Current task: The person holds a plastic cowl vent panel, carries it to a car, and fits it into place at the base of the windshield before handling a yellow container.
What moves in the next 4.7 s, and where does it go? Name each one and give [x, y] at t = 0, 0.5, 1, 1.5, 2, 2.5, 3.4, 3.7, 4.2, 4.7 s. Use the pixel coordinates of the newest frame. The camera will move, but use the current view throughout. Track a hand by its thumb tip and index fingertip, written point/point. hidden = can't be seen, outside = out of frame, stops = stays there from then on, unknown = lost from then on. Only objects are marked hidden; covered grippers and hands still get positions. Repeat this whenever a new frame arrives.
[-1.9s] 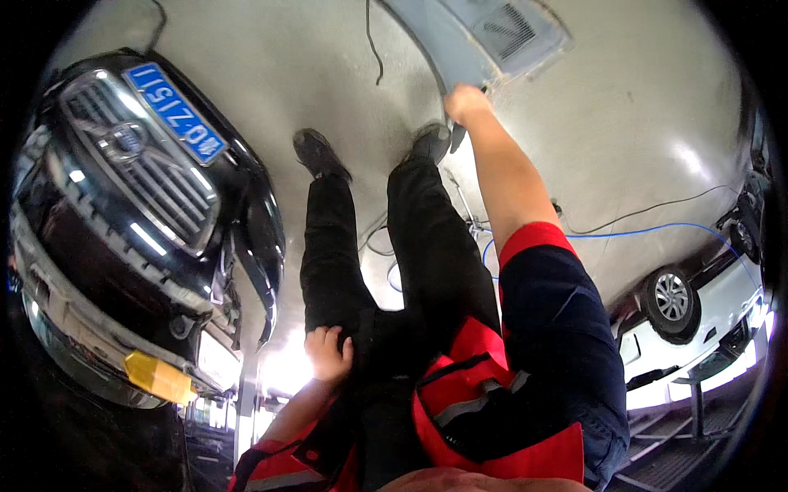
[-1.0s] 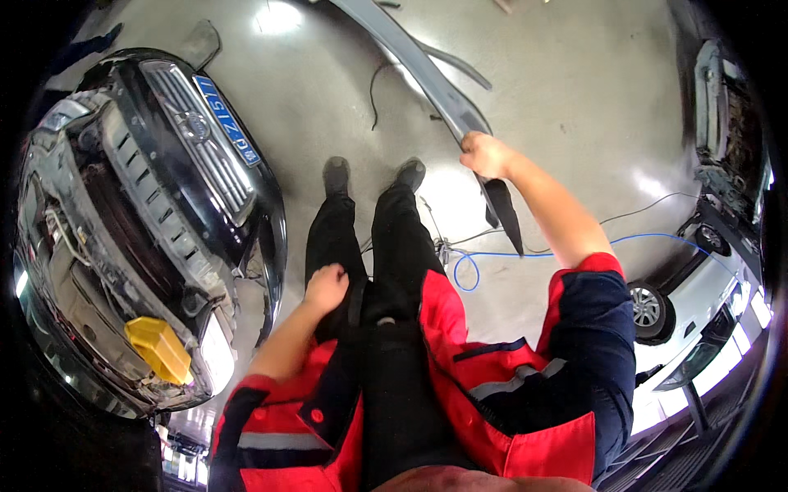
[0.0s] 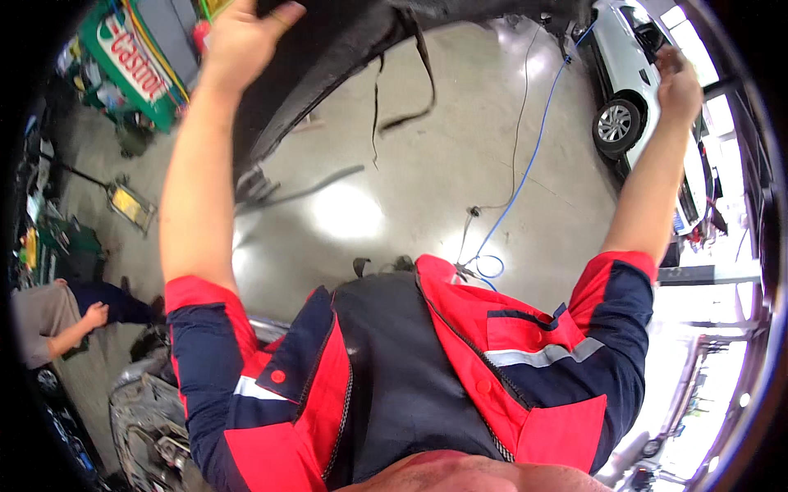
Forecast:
gray plastic cowl vent panel: [326, 49] outside outside [226, 30] [230, 53] [220, 72] [220, 48] [273, 3] outside outside
black foam seal strips: [425, 80] [376, 17] outside outside [393, 6] outside outside outside outside outside
right hand: [664, 45]/[655, 38] [435, 100]/[443, 83] [373, 38]/[382, 17] [404, 45]/[407, 41] [441, 47]/[443, 31] outside outside outside unknown

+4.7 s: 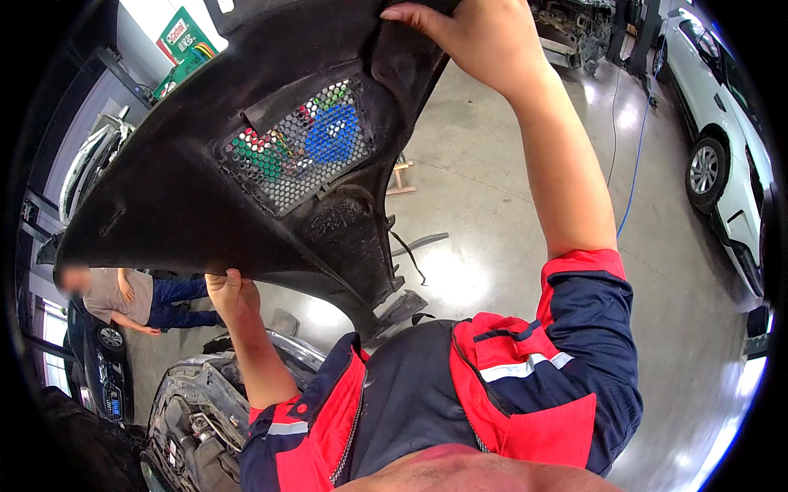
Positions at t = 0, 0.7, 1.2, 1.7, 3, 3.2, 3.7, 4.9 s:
gray plastic cowl vent panel: [265, 212] [259, 212] [250, 211] [250, 217] [252, 215] [251, 214] [247, 217] [242, 170]
black foam seal strips: [382, 61] [382, 70] [374, 175] [348, 174] [372, 197] [376, 193] [476, 174] [553, 381]
left hand: [233, 271]/[221, 246] [236, 266]/[222, 245] [230, 262]/[217, 243] [232, 269]/[221, 248] [236, 260]/[226, 246] [237, 261]/[227, 246] [233, 258]/[222, 245] [174, 150]/[155, 144]
right hand: [404, 8]/outside [408, 10]/outside [436, 103]/[443, 94] [352, 186]/[353, 165] [370, 210]/[371, 199] [377, 196]/[375, 183] [430, 71]/[427, 79] [566, 366]/[566, 370]

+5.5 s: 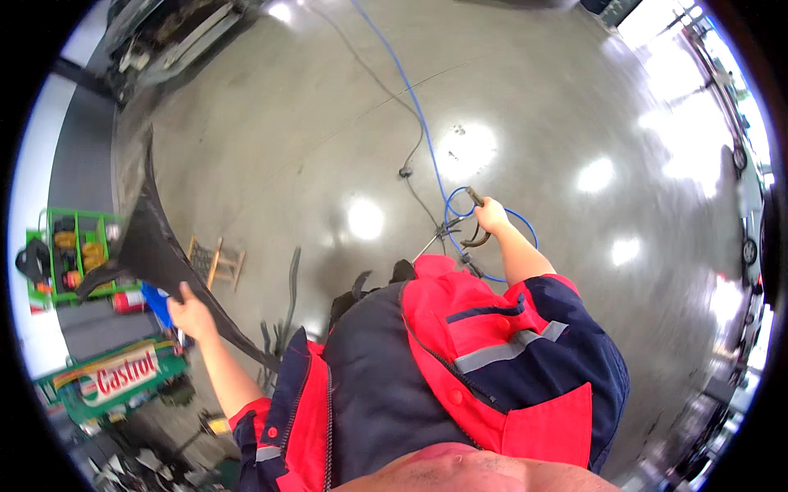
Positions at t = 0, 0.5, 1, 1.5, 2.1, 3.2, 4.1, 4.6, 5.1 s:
gray plastic cowl vent panel: [160, 258] [261, 166] [409, 87] stops
black foam seal strips: [477, 219] [510, 201] [548, 230] [595, 108] [631, 118] [651, 65] [643, 0] outside hidden
left hand: [180, 281]/[177, 291] [255, 208]/[254, 209] [373, 59]/[366, 62] [432, 44]/[423, 48] outside outside outside outside outside
right hand: [478, 208]/[480, 205] [519, 197]/[523, 196] [549, 230]/[548, 236] [603, 106]/[604, 110] [634, 118]/[635, 125] [654, 65]/[655, 69] outside/[645, 2] outside outside

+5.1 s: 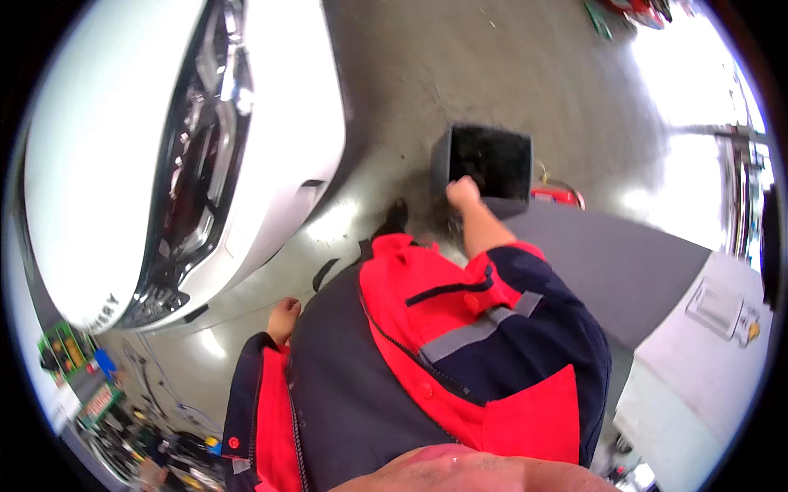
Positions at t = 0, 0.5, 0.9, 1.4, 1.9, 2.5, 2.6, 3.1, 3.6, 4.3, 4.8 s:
left hand: [300, 304]/[297, 302] [327, 369]/[325, 369] [329, 394]/[335, 392] [310, 439]/[315, 437] [307, 431]/[313, 428] [231, 460]/[236, 460] [233, 455]/[238, 454] [208, 446]/[211, 445] [156, 431]/[159, 431] [146, 412]/[150, 413] [127, 397]/[131, 396]
right hand: [453, 181]/[458, 186] [343, 197]/[350, 190] [338, 267]/[341, 261] [247, 316]/[248, 308] [197, 413]/[197, 407] [196, 374]/[197, 367] [190, 381]/[190, 374] [153, 403]/[153, 398] [150, 377]/[152, 374] [105, 370]/[106, 365] [98, 351]/[99, 347]

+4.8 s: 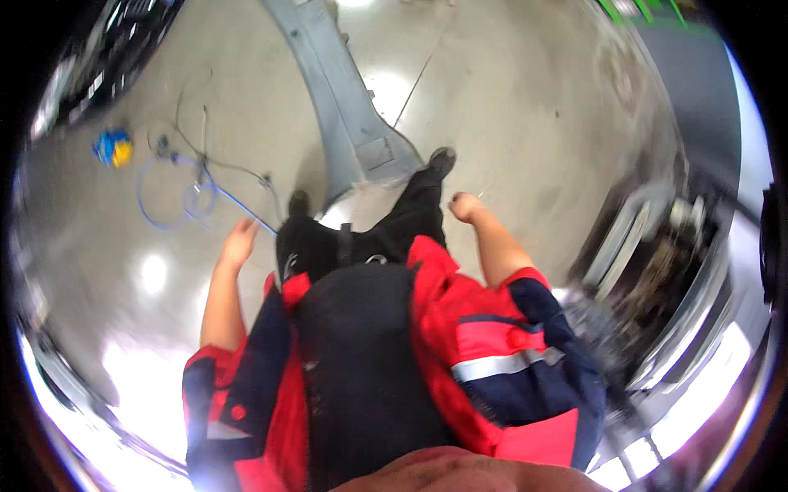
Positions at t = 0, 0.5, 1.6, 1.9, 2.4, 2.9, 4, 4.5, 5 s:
gray plastic cowl vent panel: [332, 86] [332, 86] [240, 211] [186, 188] [127, 203] [110, 62] hidden hidden hidden
left hand: [256, 224]/[252, 221] [427, 288]/[423, 289] [296, 372]/[289, 373] [189, 426]/[175, 421] [86, 420]/[74, 418] [37, 273]/[29, 276] [26, 273]/[33, 260] [28, 243]/[34, 235] unknown
right hand: [452, 204]/[456, 202] [408, 146]/[412, 142] [272, 341]/[287, 347] [224, 167]/[247, 166] [221, 4]/[205, 18] unknown

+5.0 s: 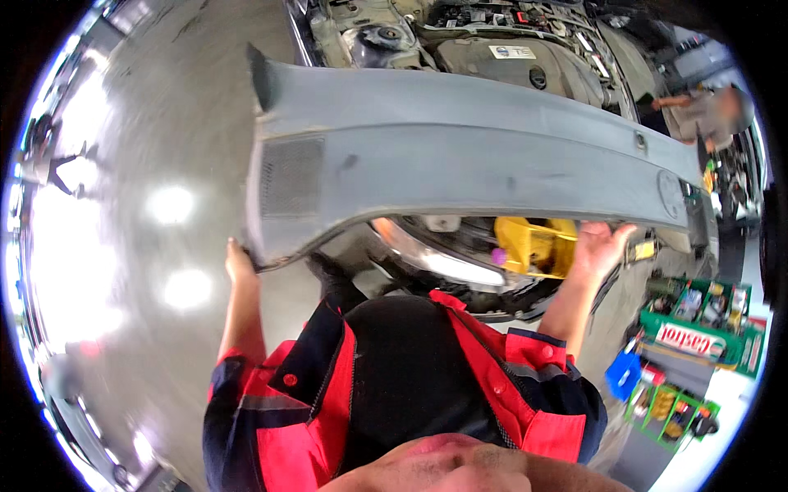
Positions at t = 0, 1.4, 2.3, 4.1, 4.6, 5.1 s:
gray plastic cowl vent panel: [456, 145] [397, 29] [457, 37] [426, 46] [399, 64] [395, 70]
left hand: [231, 240]/[247, 244] [222, 171]/[230, 180] [365, 110]/[366, 119] [278, 31]/[279, 37] [345, 28]/[347, 35] [345, 27]/[344, 38]
right hand: [635, 230]/[618, 203] [514, 46]/[497, 37] [573, 45]/[561, 53] [459, 61]/[458, 66] [471, 71]/[469, 90] [476, 57]/[489, 80]

